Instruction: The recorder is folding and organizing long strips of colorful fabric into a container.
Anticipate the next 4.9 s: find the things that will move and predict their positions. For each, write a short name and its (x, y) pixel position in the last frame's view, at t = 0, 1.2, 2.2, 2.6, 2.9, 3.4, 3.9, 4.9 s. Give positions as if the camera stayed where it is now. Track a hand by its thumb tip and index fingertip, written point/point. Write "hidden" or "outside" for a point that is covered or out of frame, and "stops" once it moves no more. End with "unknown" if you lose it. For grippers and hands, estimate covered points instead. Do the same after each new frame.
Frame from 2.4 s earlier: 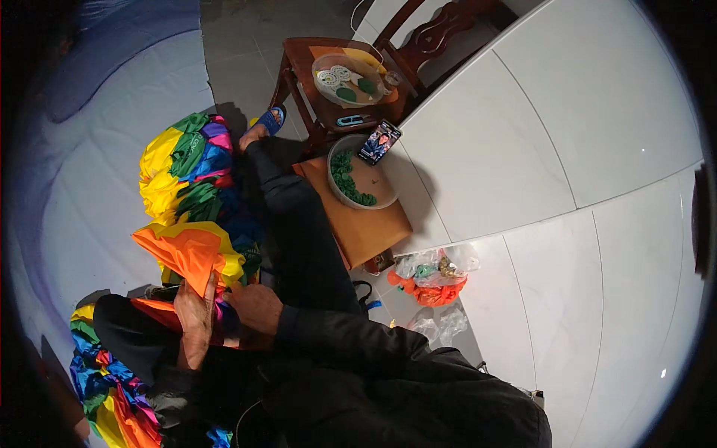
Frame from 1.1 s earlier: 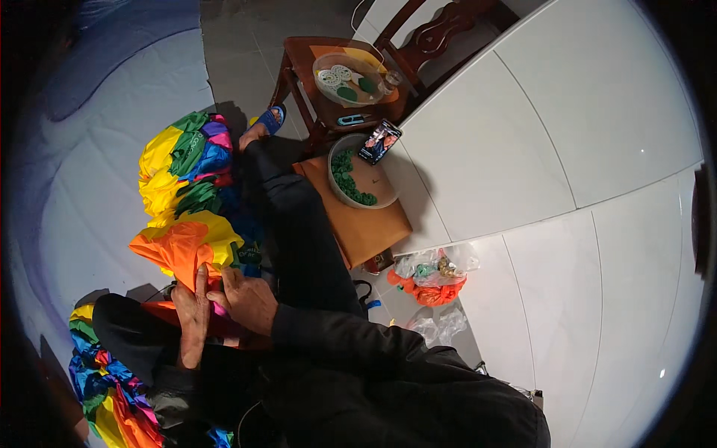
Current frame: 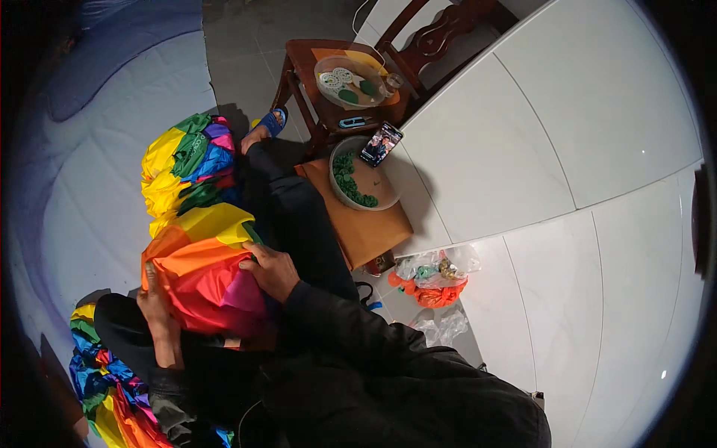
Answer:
rainbow striped fabric piece: (206, 271) (206, 274) (225, 293) (233, 299) (235, 303) (233, 304) stops
left hand: (151, 265)/(164, 270) (225, 299)/(208, 267) (228, 297)/(214, 277) (231, 306)/(225, 284) (232, 317)/(230, 299) (230, 311)/(228, 295) (233, 314)/(221, 282) (226, 307)/(220, 294)
right hand: (245, 263)/(248, 243) (222, 280)/(222, 263) (226, 263)/(223, 246) (230, 273)/(213, 262) (230, 283)/(210, 273) (221, 282)/(206, 268) (217, 288)/(199, 271) (217, 292)/(206, 279)

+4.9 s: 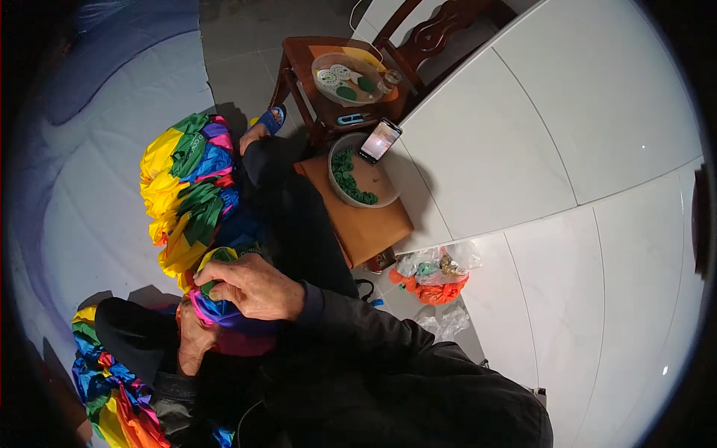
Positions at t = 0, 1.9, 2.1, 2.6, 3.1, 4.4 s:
left hand: (226, 307)/(220, 294) (245, 336)/(242, 318) (241, 330)/(237, 311) (234, 325)/(229, 298) (236, 321)/(226, 293) (235, 324)/(229, 306)
right hand: (216, 292)/(205, 280) (260, 316)/(257, 304) (256, 313)/(261, 301) (256, 305)/(262, 298) (262, 303)/(260, 290) (275, 304)/(270, 293)

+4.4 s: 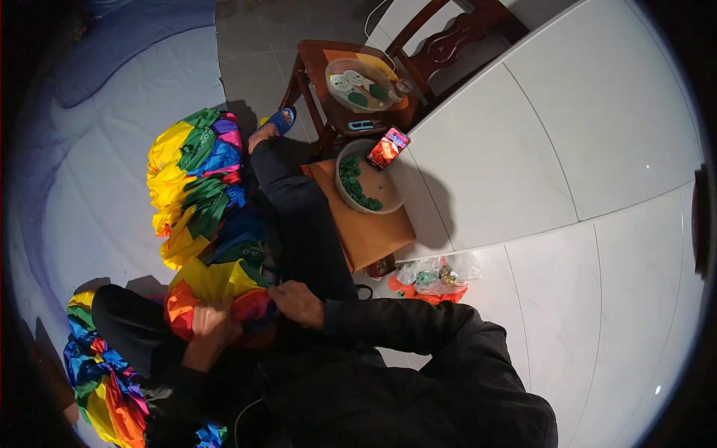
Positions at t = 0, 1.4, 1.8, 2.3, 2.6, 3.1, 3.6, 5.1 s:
rainbow striped fabric piece: (220, 298) (46, 314) (119, 397) hidden hidden hidden hidden hidden
small dark hand tool: (278, 282) hidden hidden (252, 279) hidden hidden hidden hidden
left hand: (234, 319)/(229, 301) (49, 337)/(43, 337) (105, 405)/(107, 411) (118, 392)/(104, 379) (96, 294)/(87, 281) (115, 273)/(111, 272) (115, 274)/(110, 272) (113, 254)/(111, 254)
right hand: (275, 302)/(271, 291) (258, 267)/(268, 276) (259, 267)/(267, 274) (244, 261)/(245, 266) (310, 221)/(308, 221) (395, 152)/(408, 141) (399, 140)/(408, 133) (229, 236)/(236, 236)

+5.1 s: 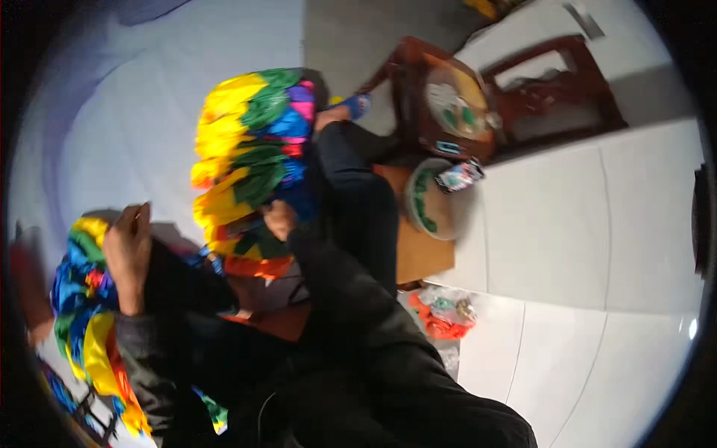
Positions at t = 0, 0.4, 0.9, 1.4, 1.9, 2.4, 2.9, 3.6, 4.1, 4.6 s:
rainbow striped fabric piece: (247, 188) (265, 178) (240, 189) (241, 188) (262, 184) (260, 226) (257, 229) (276, 225) (278, 241) (275, 243)
left hand: (144, 210)/(140, 208) (157, 197)/(153, 197) (139, 216)/(137, 217) (134, 220)/(130, 220) (198, 235)/(188, 216) (243, 257)/(223, 224) (250, 224)/(238, 223) (234, 242)/(238, 238) (242, 256)/(245, 259) (233, 251)/(227, 252)
right hand: (265, 211)/(271, 214) (269, 190)/(271, 187) (242, 200)/(244, 198) (237, 187)/(241, 190) (257, 186)/(259, 192) (291, 243)/(281, 243) (269, 268)/(269, 267) (295, 239)/(287, 244) (287, 239)/(283, 240) (278, 248)/(272, 246)

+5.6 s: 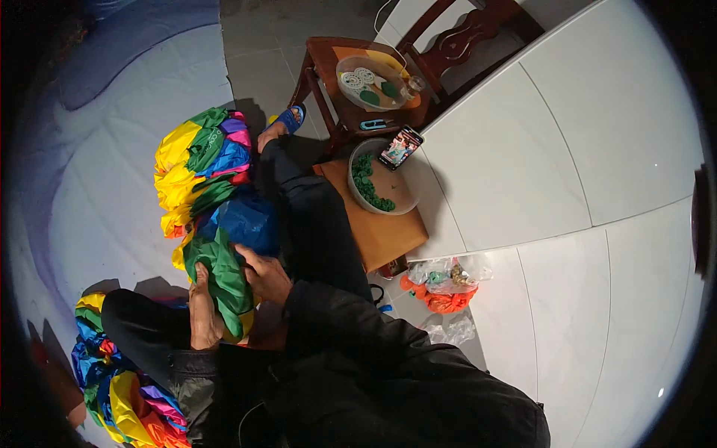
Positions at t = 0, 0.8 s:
left hand: (200, 264)/(218, 259) (269, 320)/(269, 301)
right hand: (245, 270)/(236, 243) (246, 266)/(240, 258)

